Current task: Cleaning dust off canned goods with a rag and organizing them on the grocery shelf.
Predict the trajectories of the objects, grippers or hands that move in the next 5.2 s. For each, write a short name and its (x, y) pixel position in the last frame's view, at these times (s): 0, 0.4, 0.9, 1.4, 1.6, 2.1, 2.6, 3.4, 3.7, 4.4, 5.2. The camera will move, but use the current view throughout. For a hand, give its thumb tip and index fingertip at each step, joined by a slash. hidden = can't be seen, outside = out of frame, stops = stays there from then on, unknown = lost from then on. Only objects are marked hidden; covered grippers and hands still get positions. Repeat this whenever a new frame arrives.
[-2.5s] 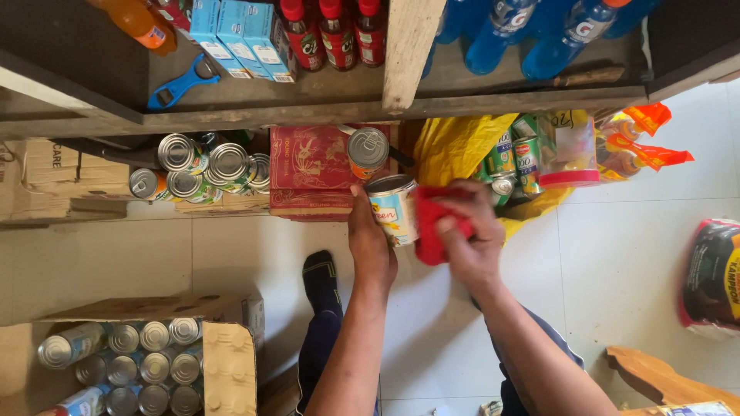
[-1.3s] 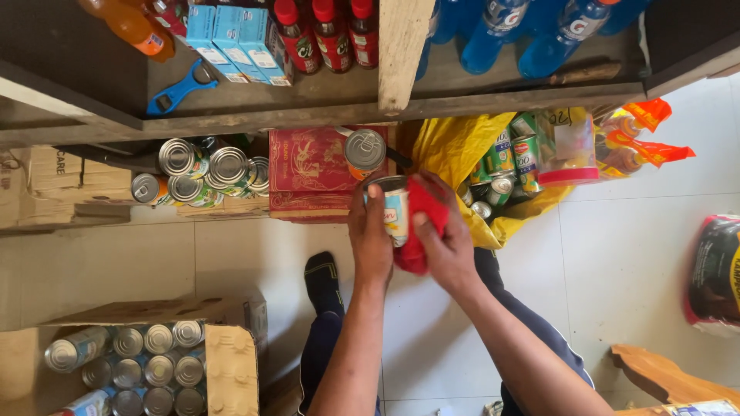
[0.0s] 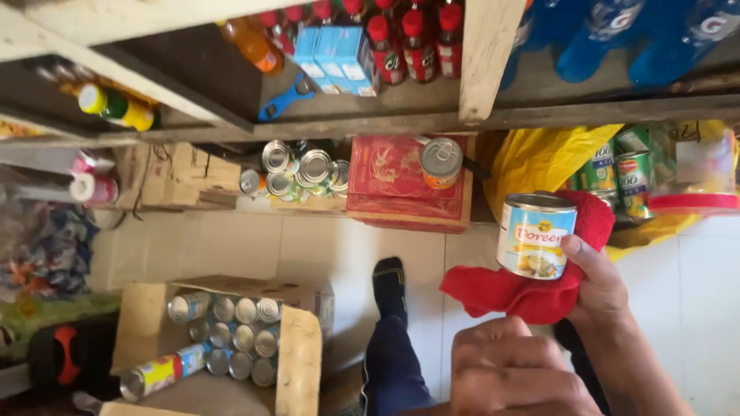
blue and white Doreen milk can: (536, 236) (547, 206) (536, 209) (534, 193) (514, 201) (496, 192) (499, 202) (490, 201) (493, 200) (494, 201) (483, 198)
red rag: (534, 287) (537, 260) (531, 262) (571, 213) (549, 224) (523, 218) (531, 214) (526, 207) (527, 208) (522, 220) (522, 218)
left hand: (558, 360)/(560, 393) (605, 397)/(611, 407) (570, 351)/(572, 375) (509, 165)/(524, 167) (477, 168)/(510, 186) (472, 165)/(492, 172) (480, 173)/(500, 188) (480, 170)/(488, 181) (475, 172)/(495, 182) (466, 172)/(493, 184) (439, 176)/(476, 169)
right hand: (569, 241)/(537, 213) (577, 220)/(544, 194) (573, 214)/(546, 187) (535, 206)/(569, 176) (537, 207)/(541, 188) (480, 237)/(499, 192) (535, 197)/(539, 162) (514, 209)/(512, 173) (525, 202)/(521, 168) (530, 191)/(529, 159) (525, 209)/(514, 189)

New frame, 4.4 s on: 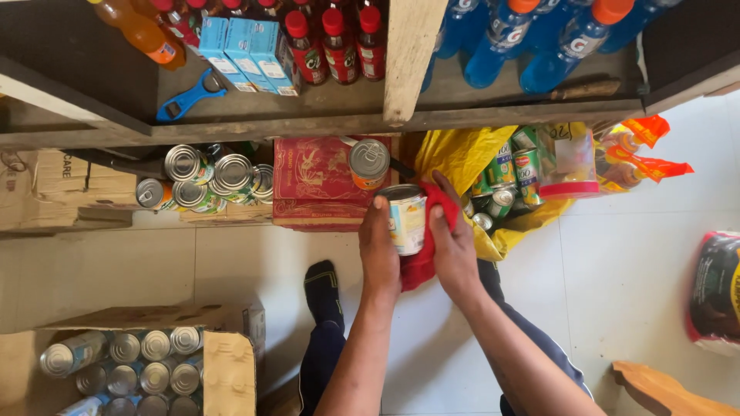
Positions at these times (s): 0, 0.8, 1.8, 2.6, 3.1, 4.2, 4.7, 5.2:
left hand: (375, 194)/(401, 202) (349, 199)/(384, 188) (381, 195)/(403, 202) (383, 196)/(396, 195) (381, 199)/(401, 199) (379, 194)/(395, 201) (373, 199)/(397, 207) (366, 198)/(392, 202)
right hand: (433, 208)/(429, 177) (431, 225)/(420, 205) (431, 217)/(425, 190) (405, 236)/(400, 206) (404, 241)/(402, 207) (420, 226)/(413, 196) (426, 225)/(415, 193) (433, 226)/(428, 186)

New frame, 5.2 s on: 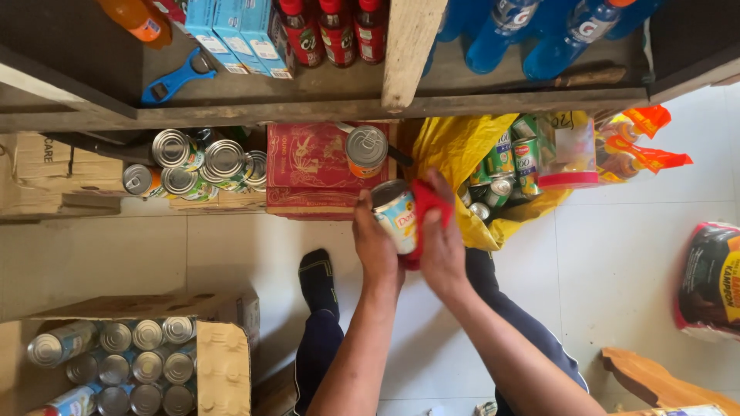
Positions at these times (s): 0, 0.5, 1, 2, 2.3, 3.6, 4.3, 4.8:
blue and white Doreen milk can: (397, 216) (397, 216) (405, 212) (406, 214) (412, 220) (395, 217) (419, 231) (405, 223)
red rag: (425, 220) (426, 219) (437, 224) (428, 217) (431, 233) (410, 222) (439, 222) (431, 223)
left hand: (362, 188)/(388, 192) (369, 192)/(389, 189) (358, 182)/(391, 176) (390, 190)/(405, 181) (388, 192)/(409, 183) (373, 190)/(383, 181) (388, 196)/(414, 197) (373, 181)/(386, 186)
right hand: (431, 217)/(426, 175) (431, 218)/(425, 178) (443, 204)/(434, 171) (420, 220)/(413, 185) (433, 186)/(415, 184) (420, 228)/(415, 181) (465, 182)/(429, 166) (446, 207)/(435, 171)

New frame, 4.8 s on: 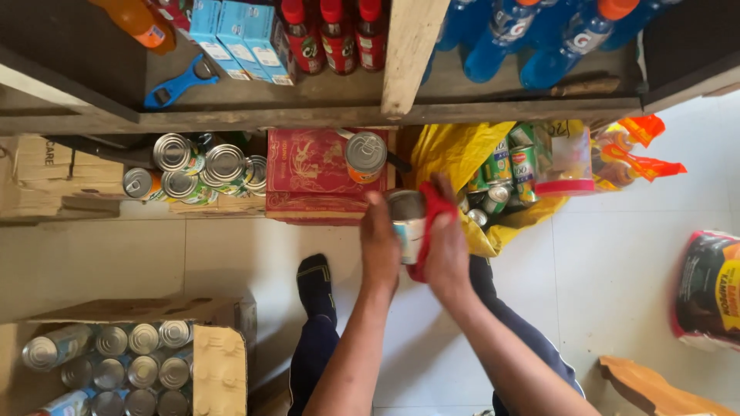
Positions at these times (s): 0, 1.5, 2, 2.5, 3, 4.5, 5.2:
blue and white Doreen milk can: (406, 226) (389, 224) (388, 223) (396, 220) (397, 222) (409, 227) (398, 225)
red rag: (431, 228) (413, 235) (414, 241) (427, 225) (429, 224) (429, 233) (415, 229)
left hand: (376, 185)/(388, 190) (348, 188)/(383, 188) (344, 187)/(380, 191) (343, 186)/(382, 196) (343, 193)/(377, 189) (382, 194)/(404, 190) (377, 192)/(389, 190)
right hand: (447, 212)/(436, 176) (418, 223)/(405, 187) (424, 203)/(409, 178) (444, 201)/(425, 177) (432, 186)/(418, 172) (439, 203)/(415, 183) (421, 216)/(412, 187)

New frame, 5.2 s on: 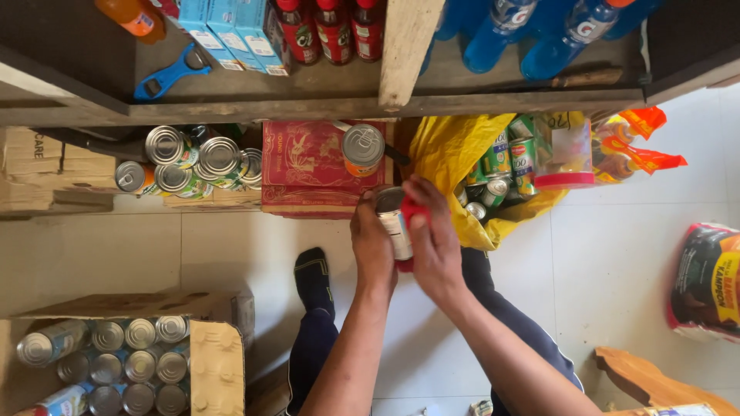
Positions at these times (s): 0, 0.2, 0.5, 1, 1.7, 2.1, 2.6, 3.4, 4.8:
blue and white Doreen milk can: (394, 222) (394, 223) (392, 221) (393, 220) (400, 223) (408, 211) (396, 216) (407, 217) (414, 216)
red rag: (412, 226) (415, 224) (407, 229) (415, 231) (424, 238) (433, 220) (418, 217) (431, 217) (446, 206)
left hand: (372, 189)/(385, 186) (371, 191)/(393, 187) (362, 190)/(384, 190) (363, 190)/(380, 187) (349, 179)/(392, 175) (397, 183)/(394, 182) (380, 185)/(395, 192) (390, 183)/(411, 197) (428, 188)/(414, 187)
right hand: (418, 213)/(408, 183) (425, 207)/(406, 180) (413, 213)/(407, 180) (416, 213)/(410, 181) (431, 198)/(419, 177) (438, 196)/(444, 170) (414, 216)/(410, 186) (428, 210)/(426, 178) (447, 201)/(436, 180)

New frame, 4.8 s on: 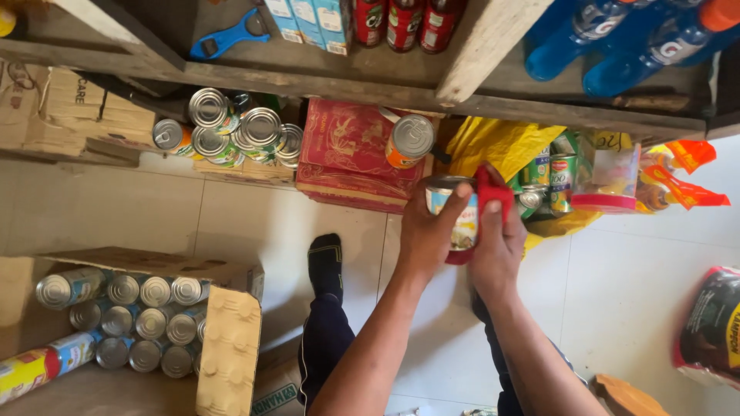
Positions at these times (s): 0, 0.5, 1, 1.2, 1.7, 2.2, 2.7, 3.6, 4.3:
blue and white Doreen milk can: (453, 213) (457, 216) (403, 193) (404, 192) (407, 193) (413, 197) (426, 202) (417, 200) (416, 199)
red rag: (489, 206) (493, 205) (449, 220) (422, 232) (427, 228) (455, 214) (459, 220) (458, 220) (431, 239)
left hand: (475, 185)/(454, 184) (474, 188)/(462, 194) (363, 168)/(398, 176) (364, 165)/(400, 180) (387, 169)/(406, 186) (390, 163)/(417, 185) (394, 165)/(424, 184) (388, 165)/(417, 187) (382, 169)/(411, 184)
right hand: (492, 201)/(481, 179) (496, 203)/(490, 170) (438, 214)/(452, 179) (411, 229)/(421, 204) (414, 225)/(418, 211) (437, 211)/(456, 187) (439, 212)/(449, 202) (440, 213)/(452, 206) (421, 234)/(423, 222)

